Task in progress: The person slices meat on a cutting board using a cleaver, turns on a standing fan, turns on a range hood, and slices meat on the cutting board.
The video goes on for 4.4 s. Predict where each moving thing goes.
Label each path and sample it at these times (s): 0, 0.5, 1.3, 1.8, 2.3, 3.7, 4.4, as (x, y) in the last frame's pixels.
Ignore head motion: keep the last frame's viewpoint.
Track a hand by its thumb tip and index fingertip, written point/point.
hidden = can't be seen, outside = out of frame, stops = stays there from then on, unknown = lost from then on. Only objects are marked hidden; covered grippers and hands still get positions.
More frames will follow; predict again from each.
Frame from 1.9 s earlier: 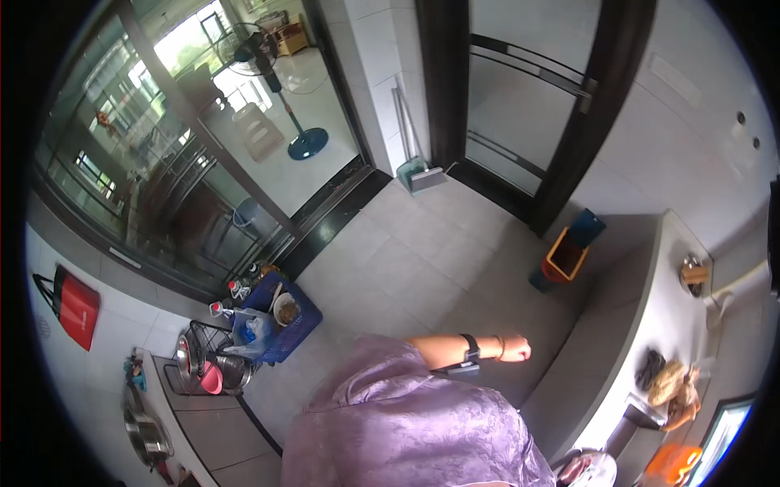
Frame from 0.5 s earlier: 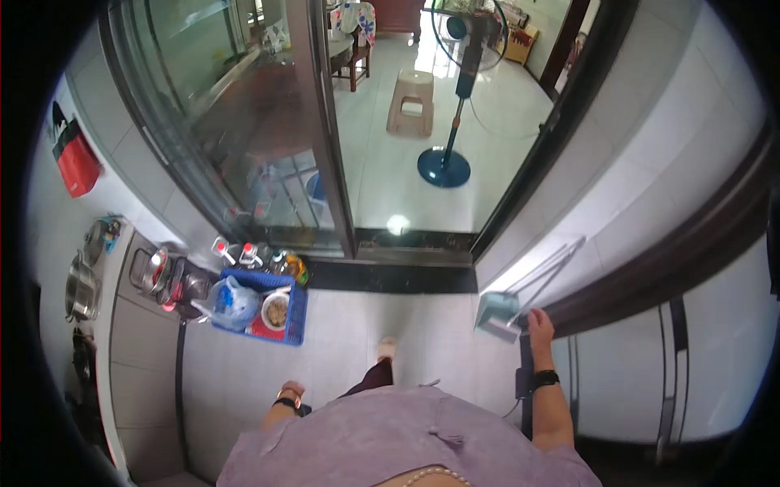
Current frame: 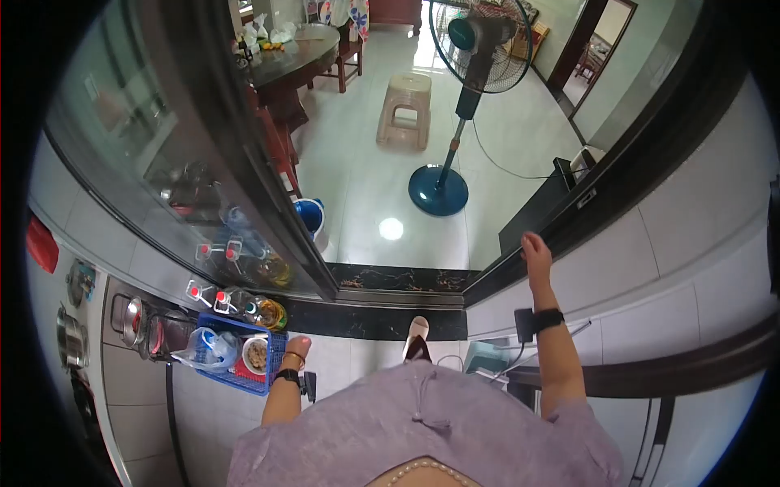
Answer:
left hand: (307, 340)/(306, 346) (335, 324)/(333, 328) (362, 175)/(361, 179) (403, 202)/(401, 206) (411, 196)/(407, 201) (400, 248)/(401, 256) (399, 292)/(402, 298)
right hand: (524, 239)/(523, 235) (536, 105)/(534, 105) (497, 61)/(498, 53) (489, 66)/(488, 59) (507, 89)/(506, 83) (514, 110)/(514, 106) (407, 162)/(402, 164)

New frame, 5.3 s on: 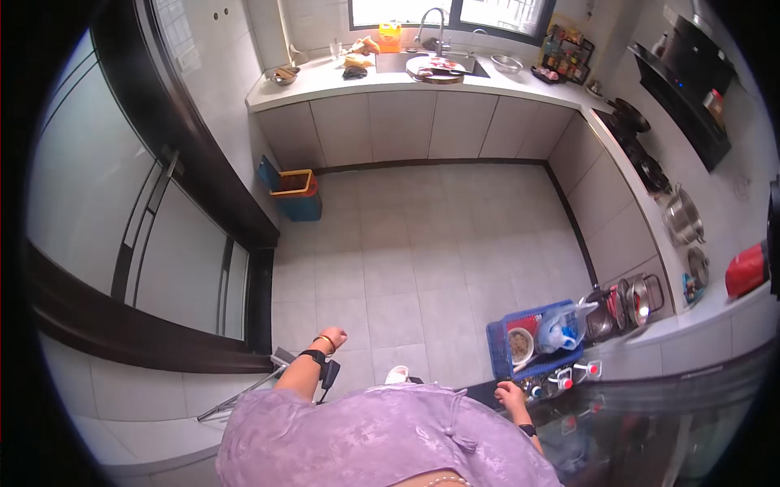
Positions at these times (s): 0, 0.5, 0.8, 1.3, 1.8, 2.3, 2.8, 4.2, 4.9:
round wooden cutting board: (435, 68) (435, 68) (435, 68) (435, 68) (435, 68) (431, 69) (428, 70) (429, 79) (423, 78)
steel cleaver: (444, 72) (444, 72) (444, 72) (444, 72) (444, 72) (433, 74) (427, 75) (442, 73) (435, 70)
pile of sliced pork: (441, 63) (441, 63) (441, 63) (441, 63) (441, 63) (437, 63) (432, 64) (432, 72) (423, 70)
left hand: (344, 339)/(344, 338) (365, 259)/(366, 260) (388, 200)/(388, 201) (401, 100)/(401, 105) (412, 83)/(410, 87) (412, 83)/(414, 83) (408, 83)/(412, 83) (421, 92)/(426, 94) (422, 88)/(426, 90)
right hand: (496, 391)/(497, 385) (545, 286)/(544, 287) (515, 179)/(516, 179) (482, 103)/(483, 101) (455, 73)/(452, 65) (452, 74)/(447, 70) (448, 76)/(442, 70) (460, 71)/(457, 65) (454, 69)/(452, 63)

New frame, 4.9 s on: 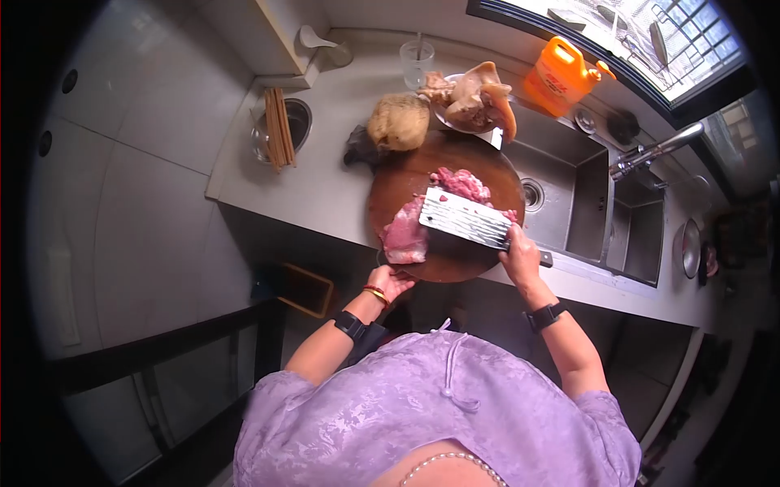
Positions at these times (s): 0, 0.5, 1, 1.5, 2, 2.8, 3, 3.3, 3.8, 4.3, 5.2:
steel cleaver: (468, 220) (468, 226) (466, 215) (454, 215) (448, 211) (463, 209) (442, 213) (429, 203) (441, 216) (479, 254) hidden
slab of raw pork: (406, 234) (405, 232) (408, 233) (418, 241) (417, 245) (420, 244) (417, 246) (417, 247) (417, 256) hidden hidden
tan loofah scrubber: (399, 122) (398, 118) (392, 105) stops
left hand: (394, 265)/(405, 266) (399, 164)/(410, 143) (406, 210)/(407, 196) (427, 226)/(432, 210) (425, 224)/(426, 216) (427, 222)/(439, 207) (423, 225)/(421, 221) (421, 225)/(415, 227) (416, 229)/(425, 224) (475, 251)/(479, 250) (629, 331)/(627, 329)
right hand: (505, 250)/(511, 236) (507, 256)/(510, 239) (497, 245)/(498, 241) (493, 252)/(494, 247) (484, 250)/(484, 245) (498, 246)/(498, 241) (479, 251)/(480, 247) (466, 241)/(468, 238) (455, 247)/(464, 237) (546, 306)/(547, 306) (655, 459)/(657, 460)

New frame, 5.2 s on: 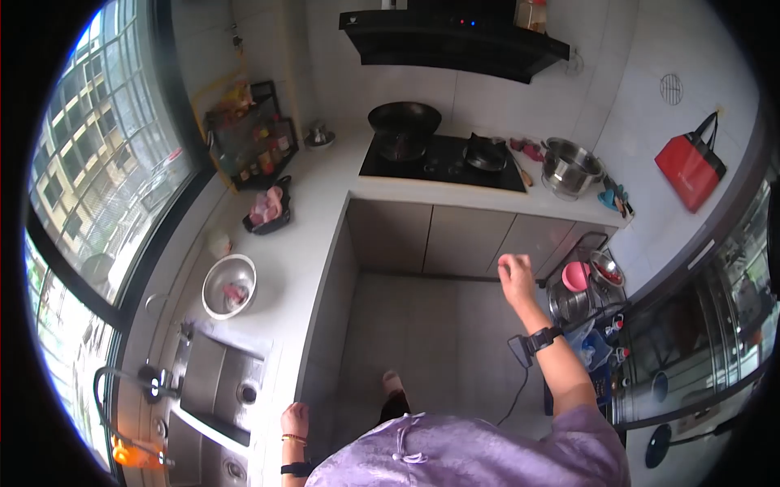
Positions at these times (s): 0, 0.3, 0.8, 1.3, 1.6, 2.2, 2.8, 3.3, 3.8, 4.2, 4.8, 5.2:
left hand: (306, 409)/(305, 410) (326, 315)/(326, 317) (330, 287)/(331, 291) (348, 256)/(347, 259) (348, 256)/(347, 259) (349, 265)/(349, 268) (354, 274)/(354, 277) (361, 346)/(360, 349) (403, 486)/(404, 485) outside outside unknown
right hand: (502, 267)/(504, 261) (512, 146)/(513, 136) (469, 46)/(467, 34) (466, 34)/(462, 27) (476, 35)/(474, 23) (465, 32)/(462, 29) (435, 66)/(435, 64) (362, 166)/(360, 163) (292, 379)/(284, 378) outside outside outside

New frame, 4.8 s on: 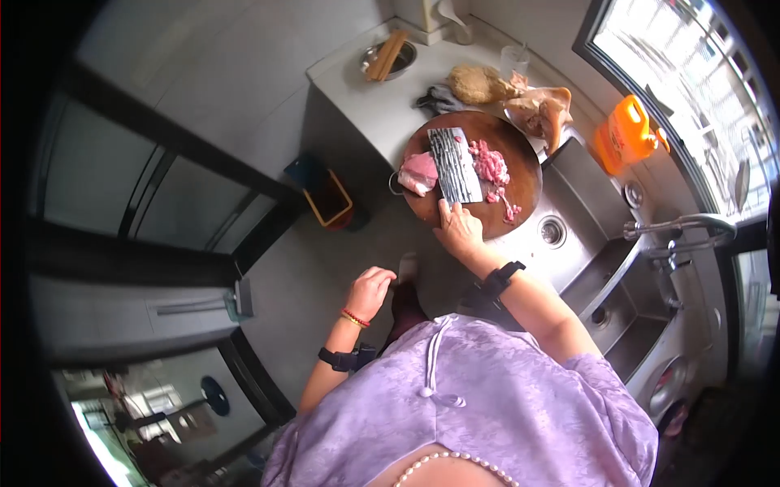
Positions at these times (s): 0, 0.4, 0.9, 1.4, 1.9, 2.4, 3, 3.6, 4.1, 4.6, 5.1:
steel cleaver: (455, 168) (456, 161) (472, 171) (483, 164) (463, 160) (467, 168) (473, 188) (454, 148) (462, 165) (474, 167) (462, 154)
slab of raw pork: (417, 173) (423, 176) (427, 160) (433, 165) (430, 173) (425, 175) (427, 174) (429, 185) (427, 177) stops
left hand: (388, 279)/(392, 277) (418, 166)/(431, 163) (457, 124)/(467, 122) (442, 160)/(448, 156) (446, 167)/(458, 162) (445, 165)/(456, 162) (449, 166)/(457, 164) (444, 176)/(442, 177) (444, 168)/(460, 163) stops
right hand: (438, 231)/(445, 206) (461, 207)/(467, 185) (480, 213)/(492, 201) (498, 203)/(503, 196) (479, 201)/(482, 196) (478, 214)/(481, 207) (484, 232)/(488, 228) (469, 192)/(473, 189) (476, 206)/(480, 204) (489, 208)/(493, 204) (475, 196)/(479, 188)

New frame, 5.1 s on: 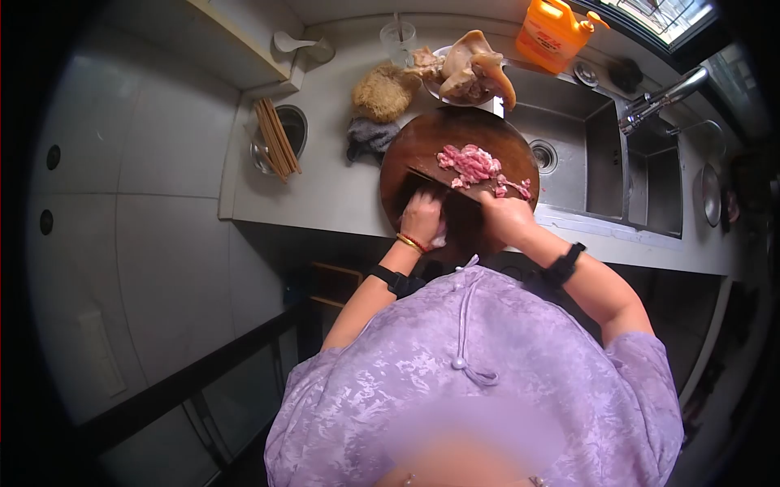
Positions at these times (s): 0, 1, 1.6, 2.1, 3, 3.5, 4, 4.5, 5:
steel cleaver: (446, 180) (462, 188) (458, 190) (445, 177) (454, 196) (476, 163) (523, 122) (497, 134) (498, 145)
left hand: (439, 206)/(444, 192) (437, 205)/(441, 196) (437, 204)/(442, 195) (437, 203)/(442, 193) (438, 205)/(440, 199) (439, 201)/(441, 195) (528, 196)/(533, 190) (469, 183)/(474, 177) (456, 163)/(461, 159)
right hand: (493, 211)/(487, 199) (511, 216)/(510, 209) (507, 218)/(505, 211) (490, 208)/(487, 198) (502, 221)/(500, 213) (508, 194)/(512, 189) (555, 168)/(562, 164) (528, 174)/(536, 169) (532, 180)/(539, 175)

